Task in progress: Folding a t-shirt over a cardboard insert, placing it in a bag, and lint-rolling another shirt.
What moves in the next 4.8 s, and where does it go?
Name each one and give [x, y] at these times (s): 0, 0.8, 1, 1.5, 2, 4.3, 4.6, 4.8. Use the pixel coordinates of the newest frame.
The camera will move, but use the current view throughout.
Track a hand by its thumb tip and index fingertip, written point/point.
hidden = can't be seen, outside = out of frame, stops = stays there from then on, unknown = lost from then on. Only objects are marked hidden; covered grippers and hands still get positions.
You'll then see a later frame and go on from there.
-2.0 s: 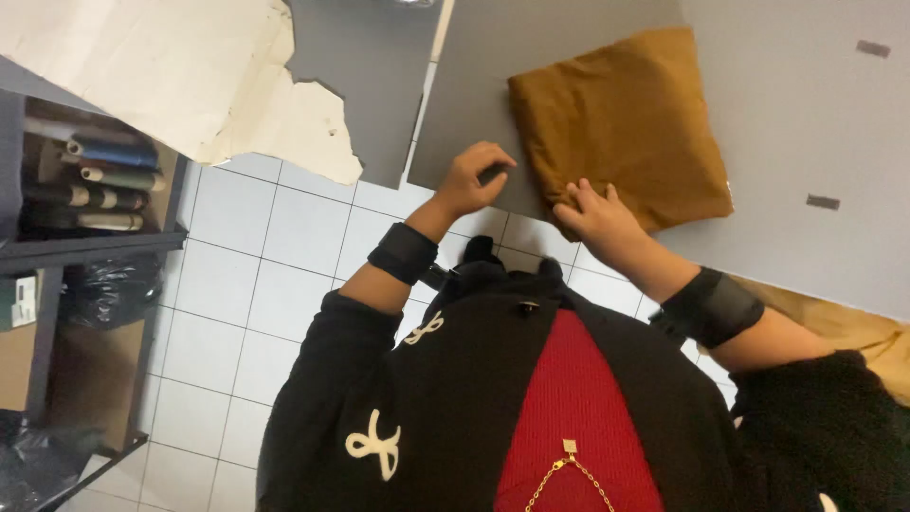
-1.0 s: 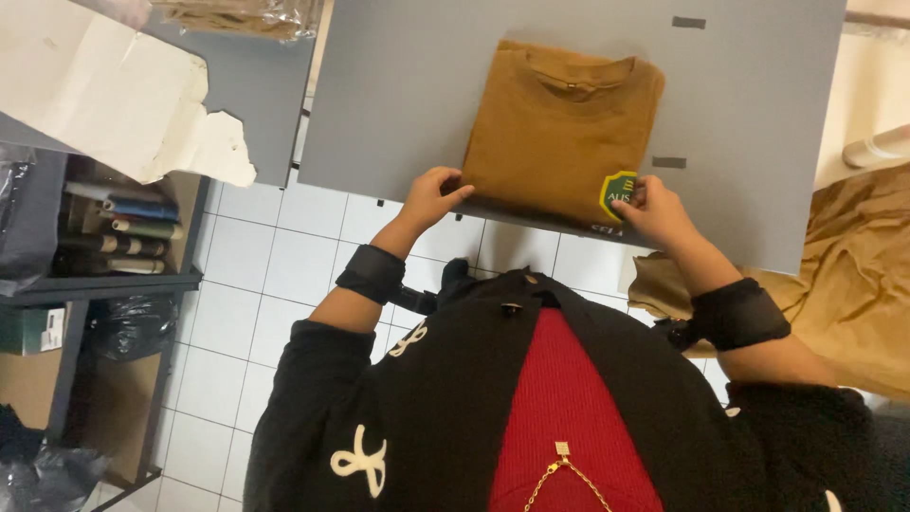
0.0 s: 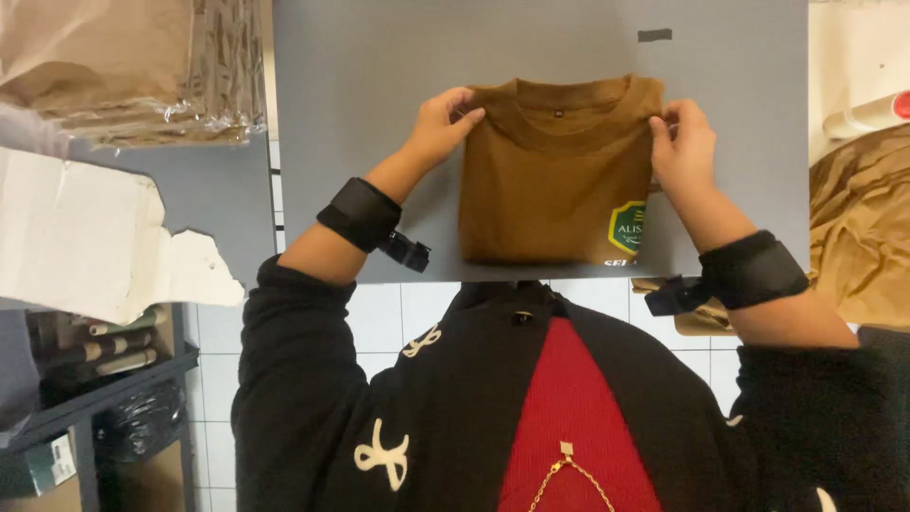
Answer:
folded brown t-shirt: [559, 174] [577, 147] [580, 142] [575, 163] [569, 175] [500, 250] stops
clear plastic bag: hidden hidden hidden hidden hidden outside outside [108, 267]
left hand: [482, 112]/[480, 100] [479, 166]/[457, 159] [484, 191]/[463, 174] [475, 190]/[462, 183] [532, 228]/[532, 170] outside outside [133, 242]/[150, 238]
right hand: [650, 118]/[664, 112] [633, 212]/[663, 194] [630, 215]/[639, 203] [631, 202]/[634, 180] [565, 223]/[555, 184] [626, 250]/[638, 223] [628, 223]/[632, 198] [633, 196]/[633, 173]

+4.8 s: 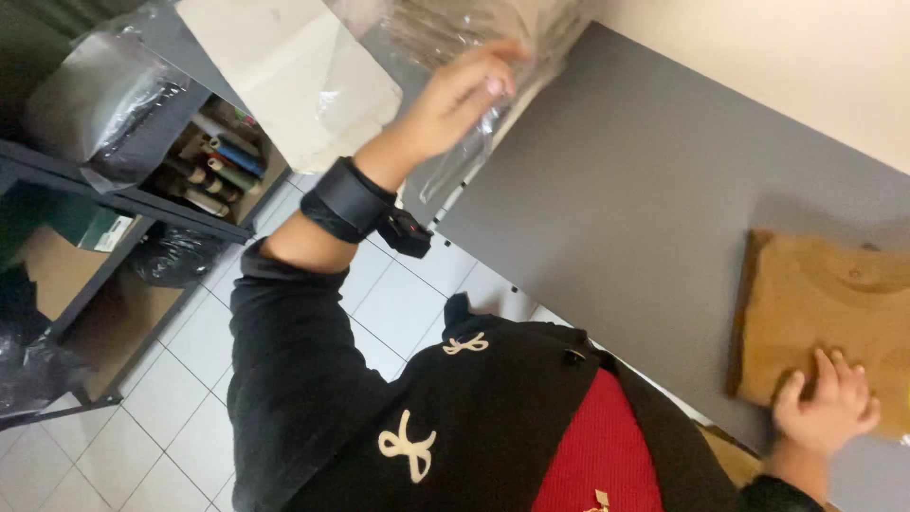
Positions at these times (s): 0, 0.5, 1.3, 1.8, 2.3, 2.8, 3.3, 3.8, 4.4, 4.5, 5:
folded brown t-shirt: [832, 327] outside outside [841, 255] [860, 240] outside [883, 261] outside [882, 242] [847, 222] [752, 145]
clear plastic bag: [476, 85] [645, 178] [680, 89] [643, 70] [643, 70] [643, 70] [643, 70] [643, 70] [591, 60] [610, 53] [622, 57]
left hand: [502, 85]/[506, 94] [633, 253]/[642, 255] [586, 197]/[609, 168] [607, 228]/[666, 208] [644, 249]/[682, 279] [746, 202]/[740, 195] [725, 223]/[698, 209] [744, 259]/[770, 245] [552, 125]/[553, 112] [568, 115]/[565, 113] [597, 88]/[613, 77]
right hand: [800, 385]/[816, 366] [755, 314]/[780, 299] [727, 344]/[765, 304] [752, 374]/[751, 333] [754, 371]/[754, 337] [847, 325]/[832, 345] [841, 327]/[869, 294] [770, 304]/[801, 253] [772, 318]/[791, 312] [760, 311]/[780, 309] [683, 262]/[705, 269]

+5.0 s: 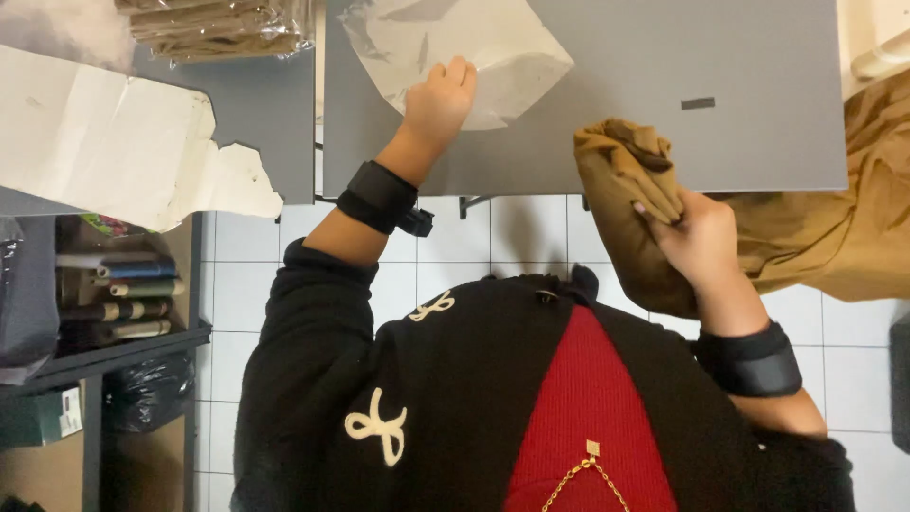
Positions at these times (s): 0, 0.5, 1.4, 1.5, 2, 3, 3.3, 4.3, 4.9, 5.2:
folded brown t-shirt: [636, 213] [567, 160] [609, 167] [619, 158] [632, 141] [667, 53] [680, 77] [676, 61] [659, 68] [685, 78]
clear plastic bag: [458, 54] [476, 57] [572, 49] [560, 46] [571, 39] [585, 55] [599, 63] [598, 73] [580, 71] [579, 78]
left hand: [456, 88]/[463, 71] [506, 77]/[507, 72] [570, 77]/[569, 66] [566, 67]/[566, 57] [607, 60]/[596, 59] [542, 159]/[562, 106] [516, 156]/[532, 115] [529, 148]/[540, 127] [492, 136]/[479, 99] [489, 138]/[475, 103]
right hand: [640, 207]/[663, 200] [570, 151]/[577, 130] [605, 146]/[618, 139] [620, 152]/[613, 137] [633, 120]/[646, 108] [672, 74]/[642, 14] [683, 139]/[661, 105] [653, 128]/[638, 119] [653, 165]/[618, 140] [659, 169]/[639, 149]

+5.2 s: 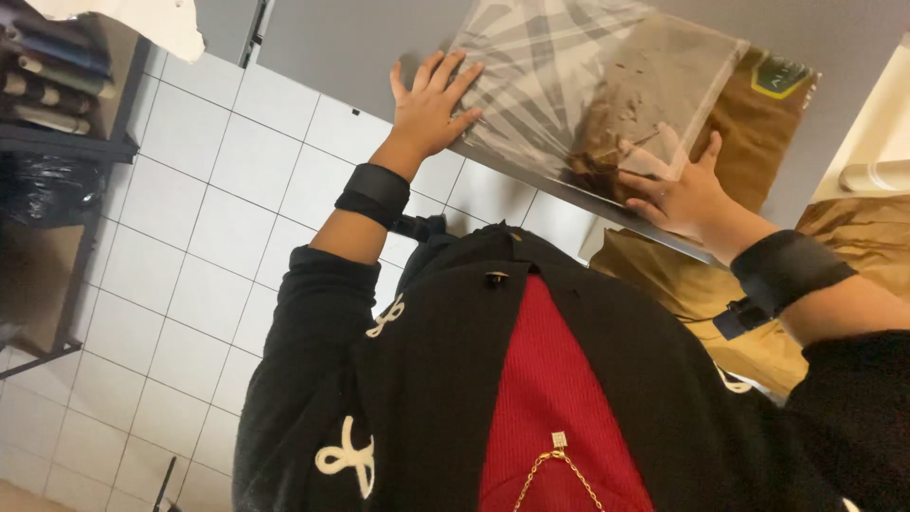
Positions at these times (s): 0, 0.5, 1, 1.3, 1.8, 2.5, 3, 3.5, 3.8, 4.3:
folded brown t-shirt: [690, 125] [676, 130] [665, 135] [660, 156] [674, 158] [687, 123] [753, 118] outside outside outside
clear plastic bag: [590, 85] [582, 87] [567, 68] [564, 91] [565, 90] [575, 61] [614, 79] [685, 103] [722, 114] [702, 56]
left hand: [479, 111]/[477, 66] [476, 112]/[477, 69] [461, 110]/[463, 64] [458, 129]/[461, 79] [457, 119]/[462, 77] [609, 190]/[659, 160] [742, 119]/[752, 110] outside outside outside
right hand: [631, 206]/[620, 178] [600, 194]/[573, 171] [643, 95]/[656, 44] [628, 121]/[634, 55] [636, 140]/[643, 73] [716, 252]/[763, 181] [719, 243]/[735, 198] [815, 156]/[821, 134] outside outside

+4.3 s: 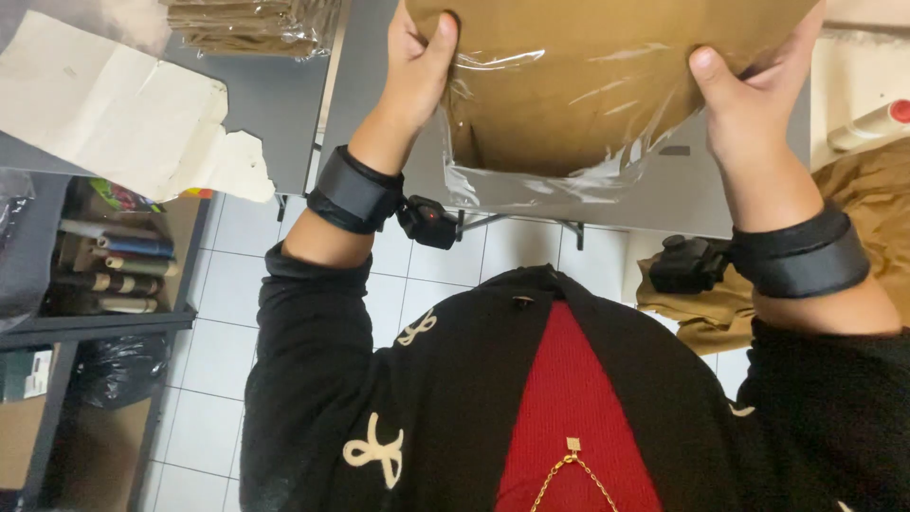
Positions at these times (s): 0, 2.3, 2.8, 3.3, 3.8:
folded brown t-shirt: [590, 57] [553, 40] [547, 146] [548, 157] [556, 163]
clear plastic bag: [562, 114] [553, 43] [546, 154] [548, 165] [556, 169]
right hand: [700, 56]/outside [670, 66]/[652, 60] [619, 284]/[595, 265] [628, 240]/[638, 223] [624, 260]/[630, 246]

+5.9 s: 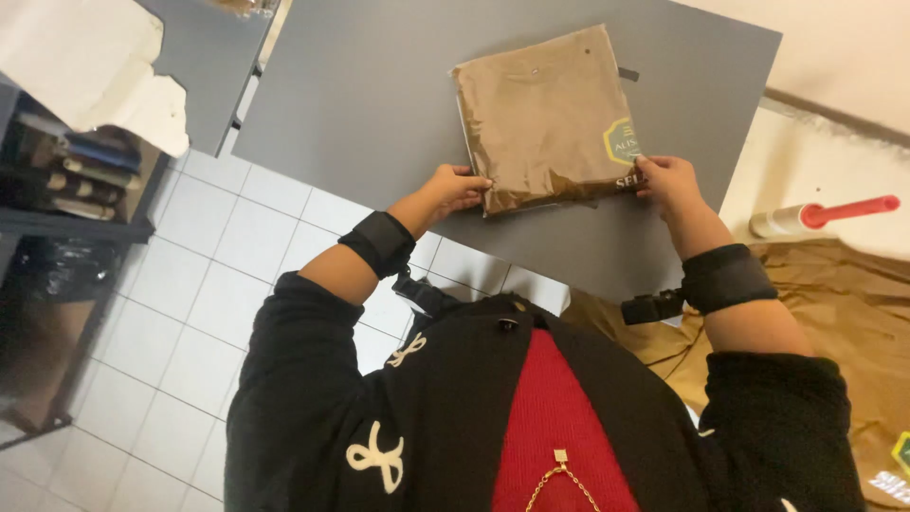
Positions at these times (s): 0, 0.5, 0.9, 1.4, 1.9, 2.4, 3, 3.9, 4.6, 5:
folded brown t-shirt: [545, 121] [526, 153] outside outside outside outside outside outside outside hidden
clear plastic bag: [545, 121] [526, 154] outside outside outside outside outside outside outside hidden
left hand: [488, 183]/[468, 169] [432, 162]/[411, 136] [264, 56]/[207, 33] [363, 11]/[345, 18] outside outside [363, 1]/outside [429, 128]/[429, 95] [445, 143]/[453, 95] [464, 130]/[455, 87]
right hand: [642, 159]/[648, 163] [638, 121]/[633, 122] outside outside outside outside outside [607, 238]/[615, 203] [672, 286]/[735, 264] [701, 309]/[752, 296]

